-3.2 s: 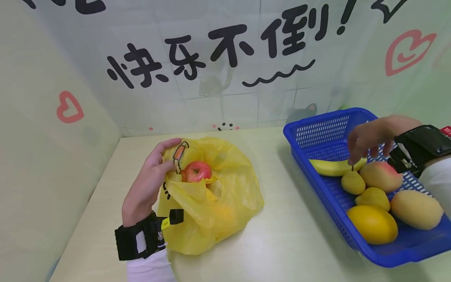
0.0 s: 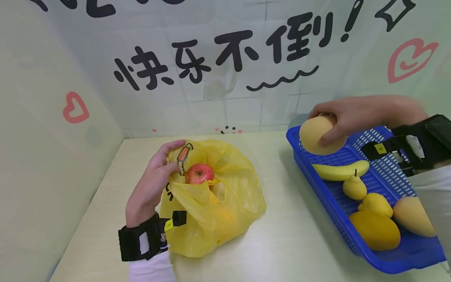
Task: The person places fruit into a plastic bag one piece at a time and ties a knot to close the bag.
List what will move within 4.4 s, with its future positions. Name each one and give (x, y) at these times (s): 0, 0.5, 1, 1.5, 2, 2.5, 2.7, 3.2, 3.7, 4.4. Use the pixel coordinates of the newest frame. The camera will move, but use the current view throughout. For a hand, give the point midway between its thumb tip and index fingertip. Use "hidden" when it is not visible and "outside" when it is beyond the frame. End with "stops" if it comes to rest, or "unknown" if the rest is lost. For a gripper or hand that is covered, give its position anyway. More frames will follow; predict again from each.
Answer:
pale peach: (322, 136) (275, 140) (242, 150) (224, 163) (216, 155) (210, 154) hidden hidden hidden (216, 163)
right hand: (306, 132) (265, 139) (235, 149) (217, 161) (210, 155) (203, 159) (203, 159) (205, 157) (205, 164) (242, 135)

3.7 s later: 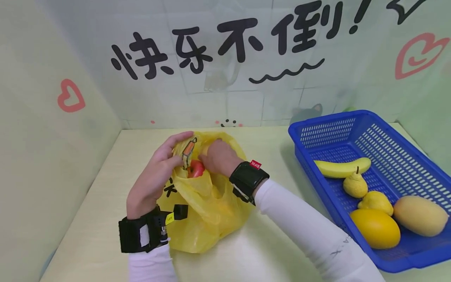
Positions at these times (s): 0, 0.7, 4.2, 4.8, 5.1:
peach with pink tip: (421, 215) (421, 215) (415, 179) (380, 141) (350, 133)
right hand: (205, 159) (244, 129) (386, 176) (358, 142) (331, 134)

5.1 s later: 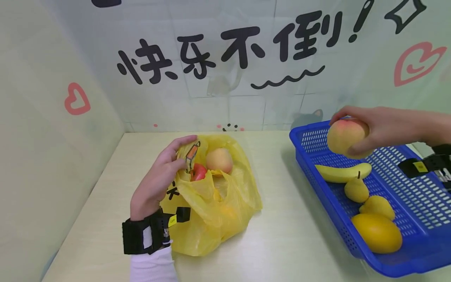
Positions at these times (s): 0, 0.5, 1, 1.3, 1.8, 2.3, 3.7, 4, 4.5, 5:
peach with pink tip: (349, 139) (296, 138) (266, 152) (250, 165) (236, 178) (226, 184) (213, 187) stops
right hand: (331, 139) (282, 140) (256, 154) (242, 167) (229, 180) (218, 184) (205, 189) (204, 191) (208, 188) (225, 160)

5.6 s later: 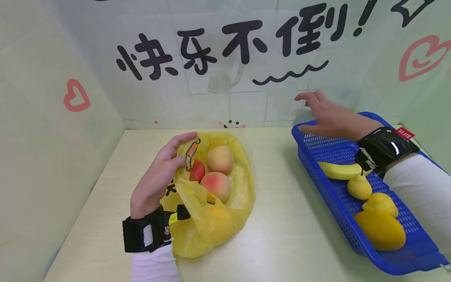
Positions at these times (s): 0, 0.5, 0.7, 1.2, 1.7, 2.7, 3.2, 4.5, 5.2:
yellow banana: (343, 171) (343, 171) (343, 171) (342, 172) (341, 172) (352, 156) (372, 139) (271, 149) (224, 159)
right hand: (291, 116) (322, 129) (324, 148) (322, 172) (323, 176) (336, 158) (346, 140) (263, 155) (223, 166)

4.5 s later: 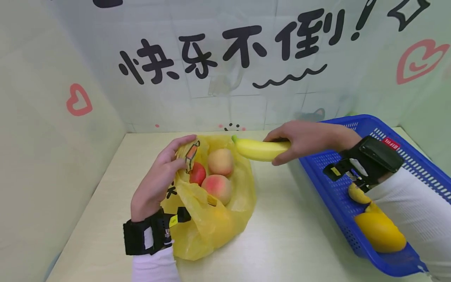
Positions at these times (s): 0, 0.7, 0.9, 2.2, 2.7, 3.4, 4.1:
yellow banana: (271, 150) (225, 161) (212, 165) (199, 156) (198, 155) (206, 162) (206, 162)
right hand: (263, 157) (224, 168) (213, 173) (201, 161) (200, 161) (233, 135) (284, 121)

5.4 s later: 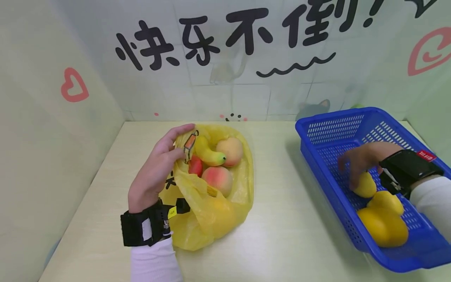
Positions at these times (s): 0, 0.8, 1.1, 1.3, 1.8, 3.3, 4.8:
small yellow pear: (364, 185) (365, 188) (364, 172) (362, 158) (322, 131) (203, 164) (199, 174)
right hand: (339, 178) (347, 187) (340, 174) (337, 161) (301, 135) (192, 165) (194, 171)

